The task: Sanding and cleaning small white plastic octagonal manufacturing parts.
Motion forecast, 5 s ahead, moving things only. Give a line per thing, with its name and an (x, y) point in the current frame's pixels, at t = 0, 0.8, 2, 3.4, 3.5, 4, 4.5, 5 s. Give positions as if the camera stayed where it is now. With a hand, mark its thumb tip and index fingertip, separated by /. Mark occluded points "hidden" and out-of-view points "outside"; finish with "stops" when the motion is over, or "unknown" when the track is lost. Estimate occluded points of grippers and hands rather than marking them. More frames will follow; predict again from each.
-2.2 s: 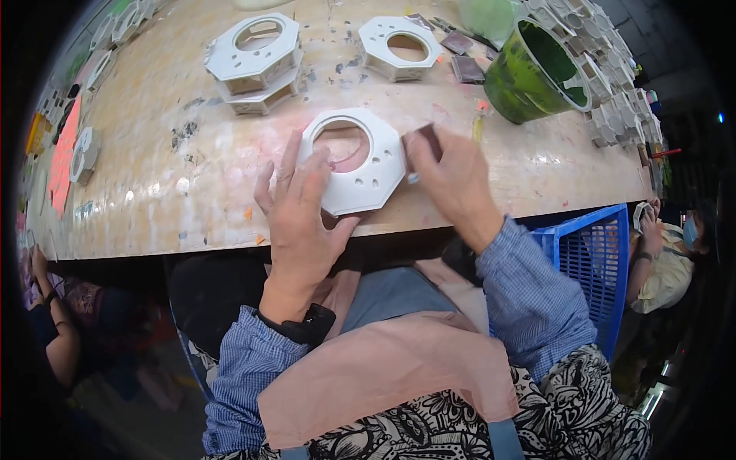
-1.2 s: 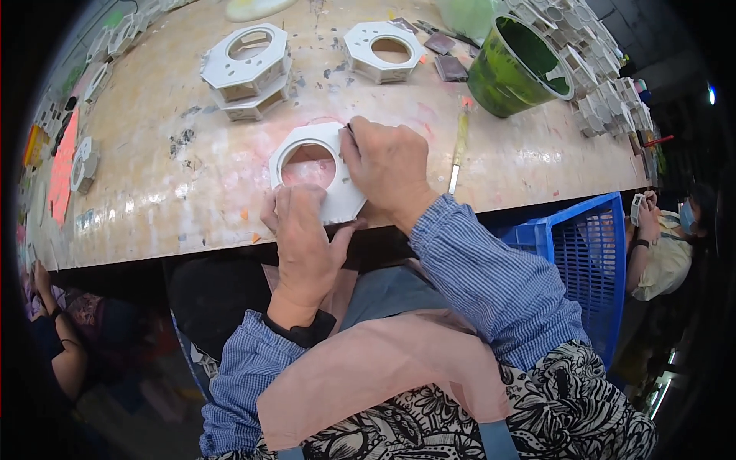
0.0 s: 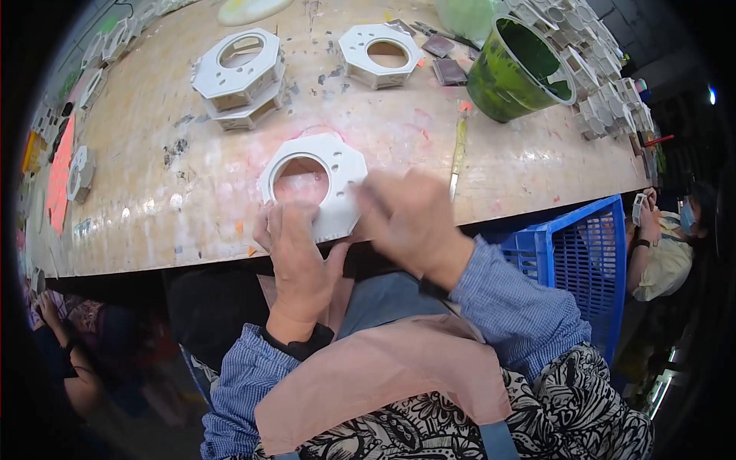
white octagonal plastic frame: (314, 187) (317, 185) (317, 157) (317, 185) (317, 186) (324, 185) (321, 187) (318, 181)
brown folded sandpaper piece: (373, 200) (410, 191) (409, 220) (414, 210) (416, 204) (388, 114) (410, 149) (431, 180)
left hand: (348, 238)/(317, 208) (370, 231)/(338, 168) (309, 177)/(308, 144) (366, 234)/(368, 178) (367, 239)/(366, 181) (332, 246)/(314, 197) (342, 253)/(310, 199) (367, 213)/(323, 165)
right hand: (359, 195)/(374, 202) (400, 180)/(408, 187) (396, 211)/(416, 223) (401, 204)/(414, 211) (404, 198)/(413, 205) (369, 128)/(386, 128) (399, 141)/(411, 151) (427, 163)/(417, 177)

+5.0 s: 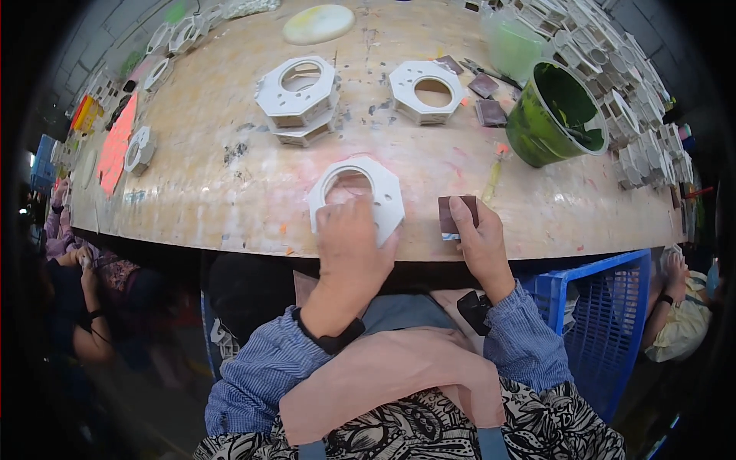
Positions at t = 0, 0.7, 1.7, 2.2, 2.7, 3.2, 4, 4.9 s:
white octagonal plastic frame: (357, 201) (390, 192) (384, 221) (394, 221) (398, 225) (401, 223) (391, 229) (384, 217)
brown folded sandpaper piece: (457, 215) (434, 225) (420, 196) (403, 252) (431, 236) (423, 246) (468, 163) (388, 202)
left hand: (395, 236)/(363, 188) (362, 227)/(385, 191) (379, 242)/(374, 216) (389, 241)/(375, 219) (395, 245)/(380, 223) (399, 247)/(381, 221) (387, 250)/(373, 215) (420, 251)/(381, 183)
right hand: (454, 200)/(445, 210) (428, 210)/(405, 201) (404, 189)/(429, 209) (397, 222)/(416, 243) (418, 224)/(430, 242) (409, 239)/(427, 251) (456, 152)/(460, 171) (393, 187)/(414, 202)

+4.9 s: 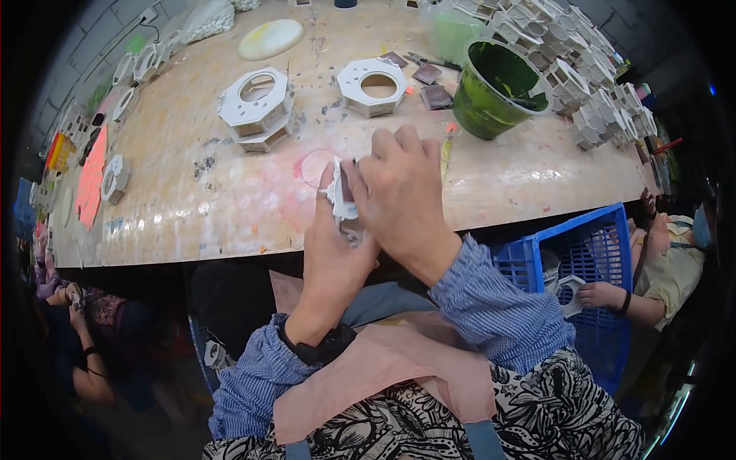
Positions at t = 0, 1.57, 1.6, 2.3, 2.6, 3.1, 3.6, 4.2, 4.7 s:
white octagonal plastic frame: (346, 201) (362, 219) (362, 220) (368, 221) (345, 207) (348, 208) (352, 216) (344, 223) (348, 225)
brown folded sandpaper piece: (346, 184) (397, 169) (397, 169) (401, 169) (421, 167) (382, 197) (382, 203) (397, 170) (386, 171)
left hand: (384, 227)/(340, 172) (355, 231)/(354, 182) (357, 233)/(354, 180) (300, 185)/(370, 178) (286, 175)/(336, 161) (288, 185)/(329, 164) (317, 214)/(342, 179) (296, 215)/(336, 186) (310, 238)/(336, 183)
right hand: (348, 169)/(370, 180) (398, 150)/(375, 160) (400, 149)/(376, 159) (408, 146)/(379, 163) (430, 141)/(393, 138) (372, 188)/(384, 184) (364, 204)/(389, 200) (403, 145)/(374, 165) (390, 146)/(350, 161)

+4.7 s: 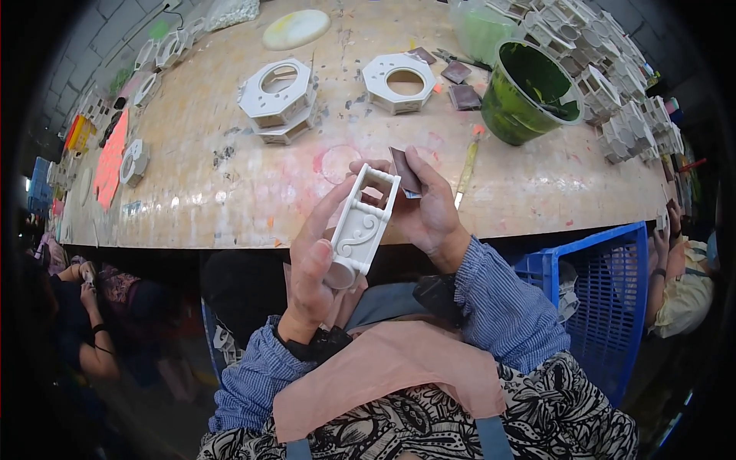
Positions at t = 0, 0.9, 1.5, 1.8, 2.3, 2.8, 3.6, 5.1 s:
white octagonal plastic frame: (362, 225) (381, 243) (379, 242) (380, 240) (372, 232) (357, 220) (355, 229) (363, 232)
brown folded sandpaper piece: (406, 171) (378, 172) (381, 172) (384, 169) (374, 174) (384, 155) (378, 162) (374, 157)
left hand: (320, 241)/(352, 183) (383, 263)/(360, 183) (388, 257)/(357, 185) (399, 270)/(362, 182) (356, 226)/(344, 173) (358, 246)/(339, 159) (347, 236)/(335, 169) (348, 260)/(351, 178)
right hand: (412, 146)/(369, 159) (384, 150)/(363, 167) (387, 147)/(365, 166) (391, 142)/(367, 164) (387, 143)/(356, 158) (399, 132)/(356, 149) (390, 136)/(361, 158) (388, 133)/(361, 160)

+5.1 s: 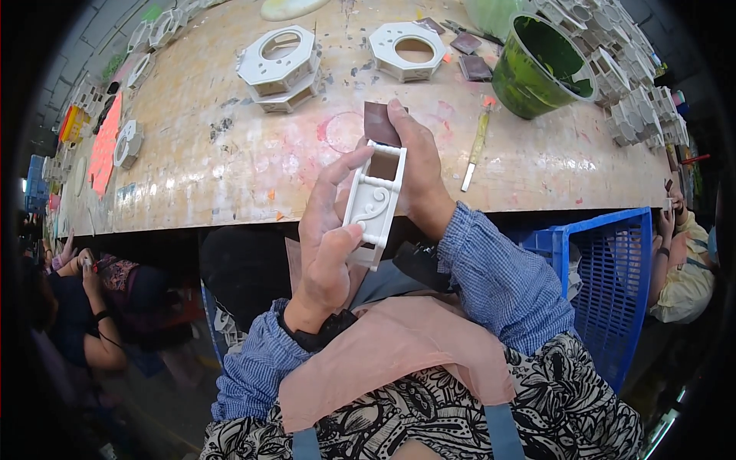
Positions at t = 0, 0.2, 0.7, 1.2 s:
brown folded sandpaper piece: (383, 124) (382, 124) (392, 118) (399, 118)
left hand: (360, 232)/(360, 145) (362, 222)/(361, 147) (361, 222)/(349, 148) (366, 224)/(350, 183)
right hand: (399, 99)/(369, 128) (398, 97)/(368, 129) (409, 92)/(373, 114) (425, 89)/(372, 113)

